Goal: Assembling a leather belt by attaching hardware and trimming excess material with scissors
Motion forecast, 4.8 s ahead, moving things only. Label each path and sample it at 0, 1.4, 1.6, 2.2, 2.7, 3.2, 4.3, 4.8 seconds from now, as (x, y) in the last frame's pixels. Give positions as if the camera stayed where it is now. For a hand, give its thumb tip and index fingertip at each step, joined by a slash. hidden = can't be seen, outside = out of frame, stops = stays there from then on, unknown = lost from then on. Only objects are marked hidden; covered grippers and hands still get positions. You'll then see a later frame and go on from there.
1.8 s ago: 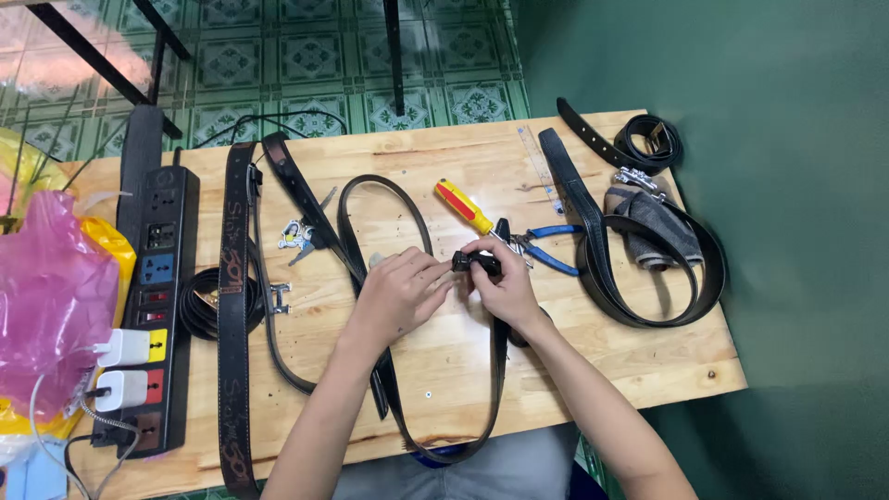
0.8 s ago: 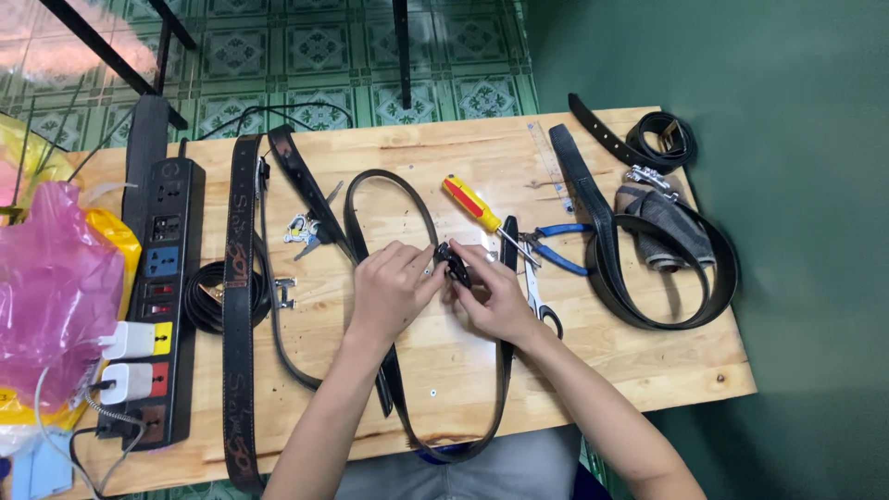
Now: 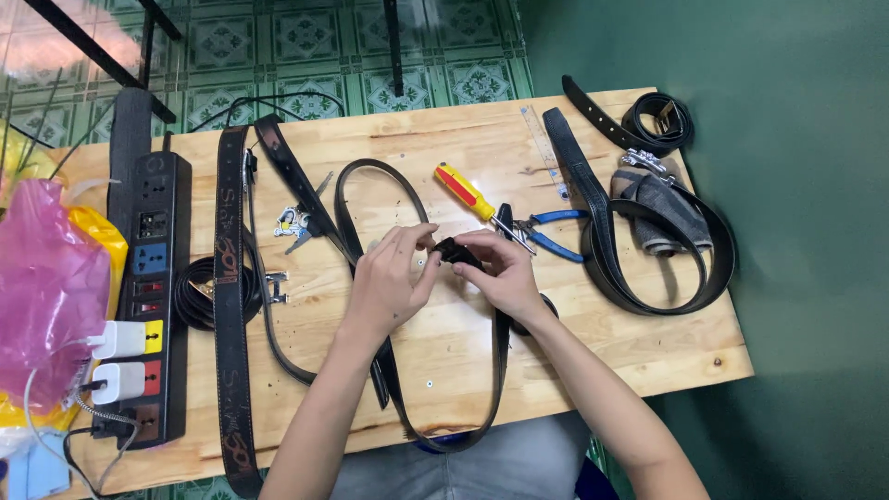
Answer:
black belt buckle: (457, 253) (442, 254) (446, 257) (452, 279) (455, 278) (462, 281) (454, 277) (430, 265)
left hand: (436, 251)/(437, 231) (447, 255)/(444, 244) (450, 260)/(450, 245) (460, 276)/(452, 251) (455, 275)/(453, 248) (453, 267)/(455, 245) (438, 260)/(449, 251) (430, 246)/(428, 229)
right hand: (453, 267)/(456, 236) (452, 266)/(458, 248) (463, 265)/(466, 249) (461, 276)/(473, 267) (464, 273)/(476, 273) (472, 269)/(484, 266) (462, 267)/(469, 251) (492, 240)/(481, 226)

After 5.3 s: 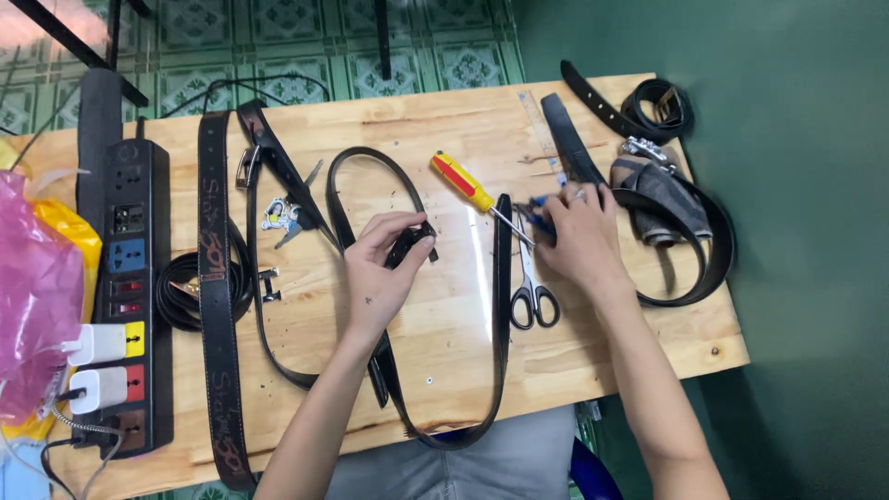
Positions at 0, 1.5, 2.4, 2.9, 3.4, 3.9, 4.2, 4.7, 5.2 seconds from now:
black belt buckle: (410, 244) (427, 256) (430, 249) (429, 246) (432, 246) (429, 244) (434, 258) (441, 269) (446, 270)
blue-handled cutting pliers: (539, 218) (477, 257) (478, 259) (479, 261) stops
left hand: (431, 239)/(421, 212) (443, 244)/(449, 239) (439, 244)/(444, 236) (446, 245)/(442, 230) (443, 243)/(445, 233) (445, 243)/(444, 230) (443, 241)/(443, 233) (444, 243)/(451, 251) (451, 249)/(444, 251)
right hand: (538, 242)/(549, 219) (481, 250)/(479, 215) (477, 264)/(465, 227) (479, 275)/(462, 234) (478, 276)/(459, 239) (484, 273)/(463, 230) (484, 270)/(470, 228) (472, 274)/(461, 235) (470, 273)/(456, 246)

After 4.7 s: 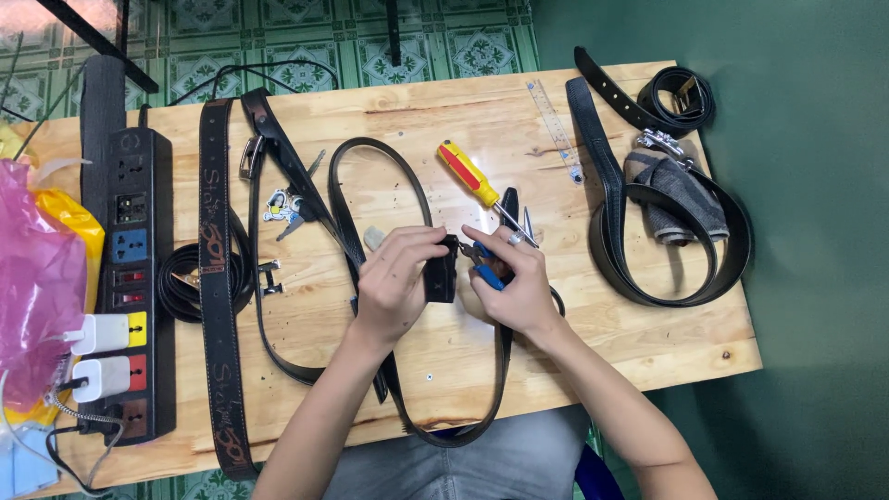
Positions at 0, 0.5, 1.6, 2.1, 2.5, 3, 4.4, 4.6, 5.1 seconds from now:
black belt buckle: (440, 269) (445, 271) (446, 268) (413, 225) (430, 233) (452, 242) (453, 241) (452, 241) (449, 250)
blue-handled cutting pliers: (483, 265) (484, 266) (480, 267) (505, 249) (503, 248) (494, 264) (489, 266) stops
left hand: (444, 242)/(451, 251) (451, 249)/(443, 251) (448, 242)/(448, 248) (440, 239)/(429, 233) (458, 253)/(444, 222) (461, 271)/(445, 222) (467, 271)/(448, 229) (468, 269)/(448, 230) (462, 252)/(454, 238)
right hand: (475, 272)/(463, 232) (473, 272)/(458, 244) (466, 268)/(470, 216) (502, 244)/(499, 213) (488, 243)/(485, 230) (489, 255)/(474, 228) (488, 263)/(471, 242) (488, 261)/(474, 242) (490, 270)/(467, 248)

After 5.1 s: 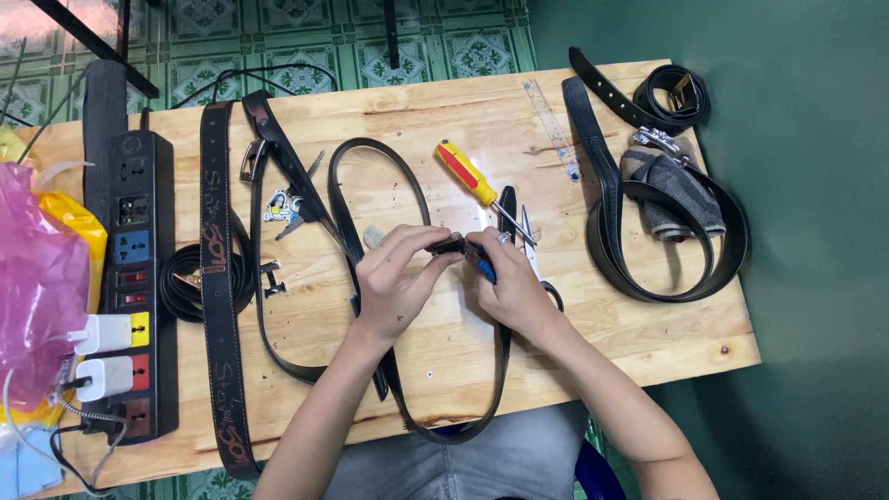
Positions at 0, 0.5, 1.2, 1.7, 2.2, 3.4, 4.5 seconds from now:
black belt buckle: (446, 246) (442, 246) (427, 261) (429, 258) (427, 261) (459, 270) (481, 264)
blue-handled cutting pliers: (481, 261) (478, 261) (459, 280) (462, 281) (459, 279) (472, 288) hidden
left hand: (459, 248)/(450, 234) (458, 248)/(455, 233) (413, 245)/(421, 261) (406, 231)/(421, 261) (405, 245)/(422, 263) (445, 244)/(454, 276) (441, 247)/(474, 260)
right hand: (488, 267)/(464, 245) (480, 265)/(466, 240) (462, 284)/(451, 272) (464, 282)/(452, 269) (458, 279)/(448, 265) (480, 291)/(468, 272) (466, 291)/(469, 305)

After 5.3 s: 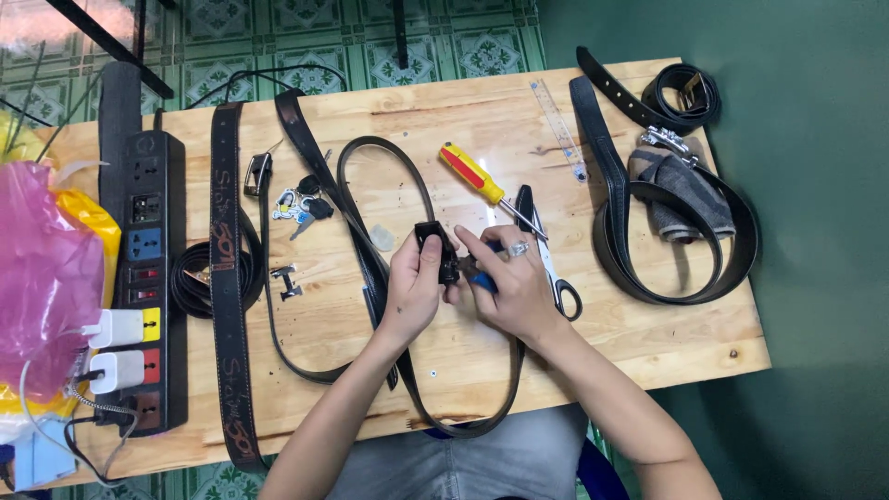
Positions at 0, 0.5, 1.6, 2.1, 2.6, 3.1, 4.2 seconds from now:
blue-handled cutting pliers: (479, 274) (461, 289) (465, 285) stops
left hand: (434, 234)/(456, 250) (402, 236)/(432, 271) (427, 237)/(443, 276) (411, 236)/(439, 269) (428, 232)/(452, 271) (412, 233)/(438, 269) (412, 231)/(430, 243)
right hand: (468, 267)/(456, 232) (459, 287)/(447, 257) (470, 285)/(454, 261) (472, 304)/(457, 286) (476, 291)/(465, 267) (478, 290)/(469, 270) (481, 301)/(466, 276)

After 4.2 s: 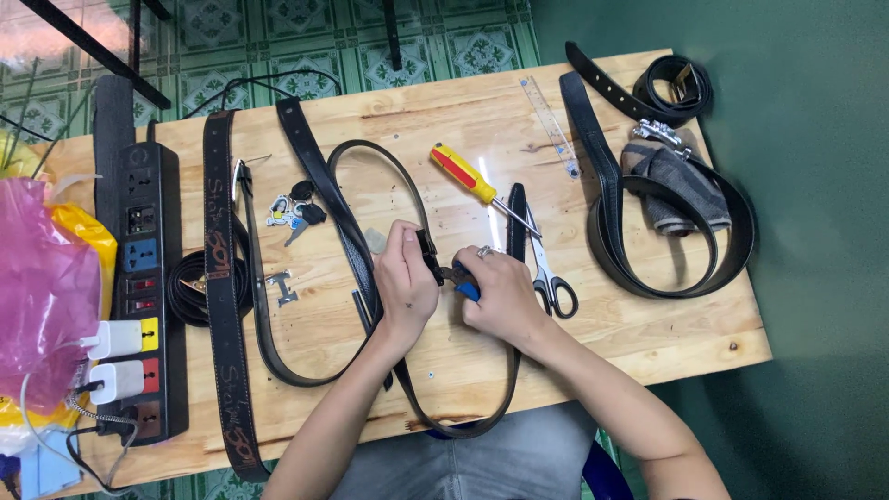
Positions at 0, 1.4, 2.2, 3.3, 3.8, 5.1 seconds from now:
black belt buckle: (428, 256) (427, 256) (429, 255) (454, 253) (459, 263) (444, 228)
blue-handled cutting pliers: (463, 282) (463, 282) (462, 281) (502, 259) (506, 271) (504, 249)
left hand: (402, 232)/(422, 243) (398, 232)/(421, 243) (403, 227)/(423, 246) (427, 237)/(426, 251) (428, 248)/(423, 258) (448, 243)/(434, 221)
right hand: (475, 299)/(460, 274) (475, 293)/(462, 275) (475, 285)/(463, 268) (453, 269)/(469, 236) (461, 281)/(471, 251) (482, 242)/(476, 220)

